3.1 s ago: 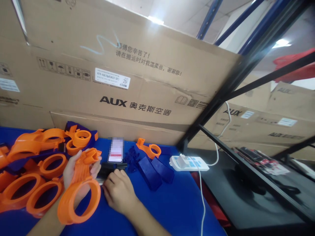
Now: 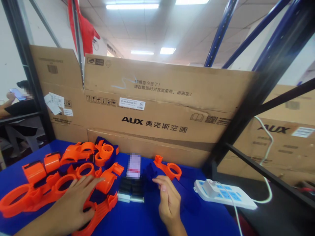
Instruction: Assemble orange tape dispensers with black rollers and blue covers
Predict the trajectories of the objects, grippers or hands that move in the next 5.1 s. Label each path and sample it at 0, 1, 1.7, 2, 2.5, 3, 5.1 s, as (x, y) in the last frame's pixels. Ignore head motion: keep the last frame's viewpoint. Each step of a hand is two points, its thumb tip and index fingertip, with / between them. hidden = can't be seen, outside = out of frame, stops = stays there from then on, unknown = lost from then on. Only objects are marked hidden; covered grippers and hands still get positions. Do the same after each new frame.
orange tape dispenser frame: hidden (92, 215) (94, 198) (100, 186) (109, 173) stops
orange tape dispenser frame: (101, 159) hidden hidden hidden hidden hidden (154, 178)
orange tape dispenser frame: (105, 151) (105, 152) (99, 141) (99, 142) (102, 150) (109, 204) (86, 205)
orange tape dispenser frame: (108, 179) (108, 179) (106, 176) (108, 165) (108, 161) (107, 157) (107, 157)
long blue plastic cover: (109, 144) (112, 144) (106, 136) (106, 136) (111, 141) (126, 200) (98, 208)
right hand: (164, 185)/(153, 182) (127, 211)/(126, 196) (88, 218)/(94, 195) (98, 203)/(100, 190) (118, 172)/(113, 165) unknown

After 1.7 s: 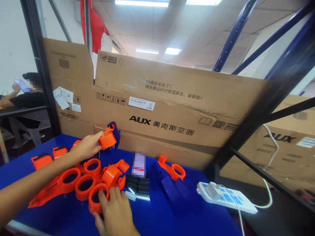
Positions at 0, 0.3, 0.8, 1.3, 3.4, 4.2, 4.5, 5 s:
orange tape dispenser frame: (102, 194) (108, 182) (117, 171) stops
orange tape dispenser frame: hidden hidden hidden hidden (163, 179) (147, 194) (143, 193) (140, 192)
orange tape dispenser frame: (108, 139) (108, 139) (111, 148) (119, 201) (95, 199) stops
orange tape dispenser frame: (114, 173) (115, 162) (115, 158) (114, 155) stops
long blue plastic cover: hidden hidden hidden hidden (172, 194) (158, 191) (152, 187) (148, 183)
long blue plastic cover: (116, 134) (116, 135) (121, 140) (136, 198) (106, 203) stops
small blue plastic cap: hidden hidden hidden hidden hidden (160, 170) (151, 167) (150, 168)
black roller: hidden hidden hidden hidden (171, 165) (155, 166) (144, 164) (143, 165)
left hand: (101, 144)/(102, 142) (103, 144)/(103, 142) (105, 150)/(105, 148) (109, 200)/(118, 196) (144, 213)/(143, 211) (153, 172)/(150, 164) (145, 166)/(144, 163) (143, 164)/(143, 165)
right hand: (97, 212)/(102, 191) (106, 199)/(108, 187) (125, 170)/(121, 163) unknown

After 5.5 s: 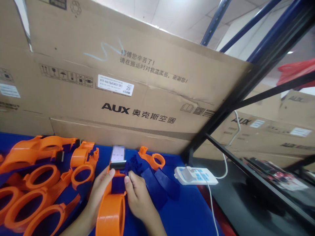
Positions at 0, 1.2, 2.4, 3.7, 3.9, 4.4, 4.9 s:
orange tape dispenser frame: (111, 205) (115, 203) (111, 196) (118, 212) (117, 211) (117, 213) (118, 206)
long blue plastic cover: (123, 186) (126, 185) (149, 186) hidden hidden hidden hidden
small blue plastic cap: (127, 167) (128, 165) (113, 159) (128, 175) (128, 175) (127, 177) (121, 170)
black roller: (118, 166) (119, 164) hidden (120, 174) stops
left hand: (116, 165)/(119, 162) (114, 167)/(115, 163) (107, 165)/(113, 163) (122, 173)/(123, 174) (123, 174)/(122, 178) (124, 175)/(122, 180) (117, 169)/(117, 166)
right hand: (126, 175)/(128, 187) (128, 173)/(132, 187) (131, 172)/(128, 172) (128, 182)/(127, 168) (128, 182)/(128, 181) (128, 181)/(127, 187) (127, 180)/(123, 168)

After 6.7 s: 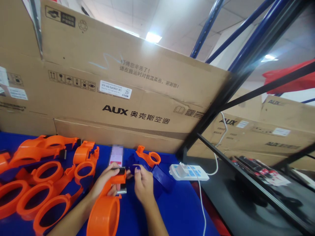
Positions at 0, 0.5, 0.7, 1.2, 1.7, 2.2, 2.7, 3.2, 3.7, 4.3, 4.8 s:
orange tape dispenser frame: (106, 206) (114, 199) (115, 200) (119, 204) (96, 194) (87, 197) (91, 197) (99, 197) (116, 207) (97, 203) (93, 200)
small blue plastic cap: (136, 168) (143, 164) (139, 162) hidden hidden hidden hidden hidden hidden hidden hidden
black roller: (121, 171) (116, 166) (117, 166) (118, 170) (137, 161) (120, 175) stops
silver metal blade: hidden hidden hidden hidden hidden hidden hidden hidden (122, 169) (144, 159) (118, 193)
left hand: (120, 169)/(120, 173) (116, 165)/(117, 166) (117, 165)/(118, 167) (121, 169)/(122, 169) (102, 157)/(107, 158) (98, 156)/(104, 152) (96, 159)/(101, 162) (103, 158)/(108, 158) (122, 171)/(123, 175) (100, 166)/(104, 168) (93, 162)/(97, 166)
right hand: (135, 168)/(128, 169) (141, 161)/(139, 166) (141, 162)/(140, 160) (128, 170)/(127, 162) (138, 164)/(137, 159) (123, 178)/(121, 172) (124, 178)/(121, 173) (126, 171)/(122, 169) (127, 170)/(125, 170) (146, 163)/(145, 165) (129, 191)/(127, 191)

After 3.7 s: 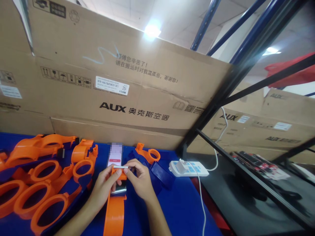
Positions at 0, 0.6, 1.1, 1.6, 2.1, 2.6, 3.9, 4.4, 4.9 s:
orange tape dispenser frame: (114, 205) (92, 202) (87, 200) (101, 197) (114, 195) (123, 171) (73, 206) (65, 192) (69, 189)
orange tape dispenser frame: (54, 210) (54, 210) (54, 210) (54, 210) (54, 210) (54, 210) hidden hidden (89, 203)
long blue plastic cover: (72, 209) (72, 209) (72, 209) (72, 209) (72, 209) (72, 209) hidden hidden (107, 203)
silver metal blade: (121, 167) (143, 156) (117, 191) stops
left hand: (120, 169)/(122, 173) (97, 165)/(102, 166) (90, 161)/(94, 165) unknown
right hand: (125, 168)/(124, 168) (144, 160)/(143, 162) (128, 188)/(126, 189) (127, 190)/(126, 191) (122, 187)/(118, 178) (130, 174)/(127, 162) (61, 225)/(79, 184) (54, 210)/(58, 184) (123, 172)/(117, 158)

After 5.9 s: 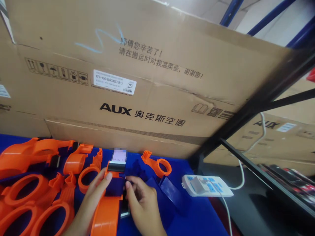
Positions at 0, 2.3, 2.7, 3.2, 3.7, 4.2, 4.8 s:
orange tape dispenser frame: (107, 208) hidden (98, 209) (98, 207) (108, 221) (113, 227) (114, 228)
long blue plastic cover: (120, 190) (124, 204) (167, 175) (173, 186) (178, 199) stops
black roller: (117, 168) hidden (106, 164) (107, 162) (118, 173) (119, 181) (120, 181)
right hand: (126, 183)/(124, 176) (128, 189)/(129, 198) (172, 172)/(169, 163) (177, 181)/(171, 173) (127, 190)/(127, 174) (127, 193)/(125, 181) (127, 192)/(125, 178)

